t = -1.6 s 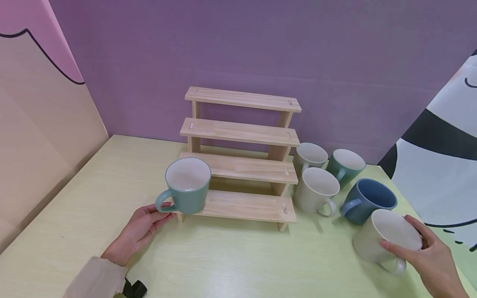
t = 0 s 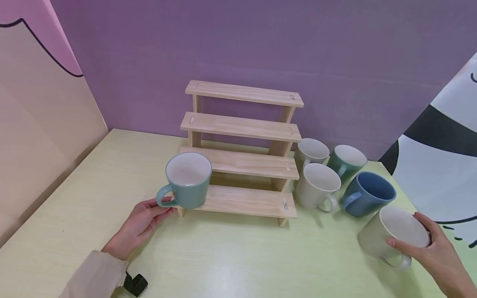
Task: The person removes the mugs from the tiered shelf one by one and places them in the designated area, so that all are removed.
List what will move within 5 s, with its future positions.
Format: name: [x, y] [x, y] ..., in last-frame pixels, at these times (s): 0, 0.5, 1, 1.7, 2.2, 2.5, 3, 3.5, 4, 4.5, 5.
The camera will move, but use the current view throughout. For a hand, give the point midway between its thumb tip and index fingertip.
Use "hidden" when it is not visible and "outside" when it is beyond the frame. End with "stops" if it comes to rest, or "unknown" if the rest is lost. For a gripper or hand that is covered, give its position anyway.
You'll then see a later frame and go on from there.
right hand: [406, 219] [409, 216] [407, 207] [375, 199] [338, 193] [324, 190] [300, 186] [282, 182] [264, 180] [246, 176] [227, 174]

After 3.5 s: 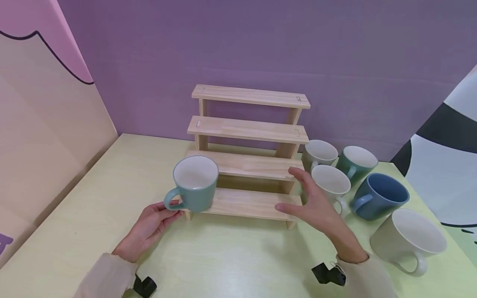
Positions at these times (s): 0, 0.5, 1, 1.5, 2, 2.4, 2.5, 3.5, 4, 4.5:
light teal mug with white interior: [196, 184] [196, 184] [196, 184] [196, 184] [196, 184] [196, 184] [197, 184] [202, 186] [218, 189] [238, 198]
right hand: [290, 184] [271, 182] [253, 178] [234, 177] [219, 173] [213, 172] [212, 172] [215, 174] [230, 179] [250, 188]

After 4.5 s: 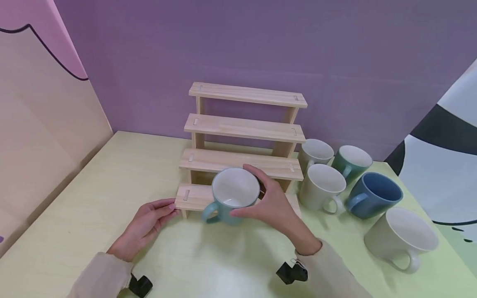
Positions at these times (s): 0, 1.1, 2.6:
light teal mug with white interior: [235, 196] [306, 211] [340, 228]
right hand: [247, 186] [318, 202] [350, 219]

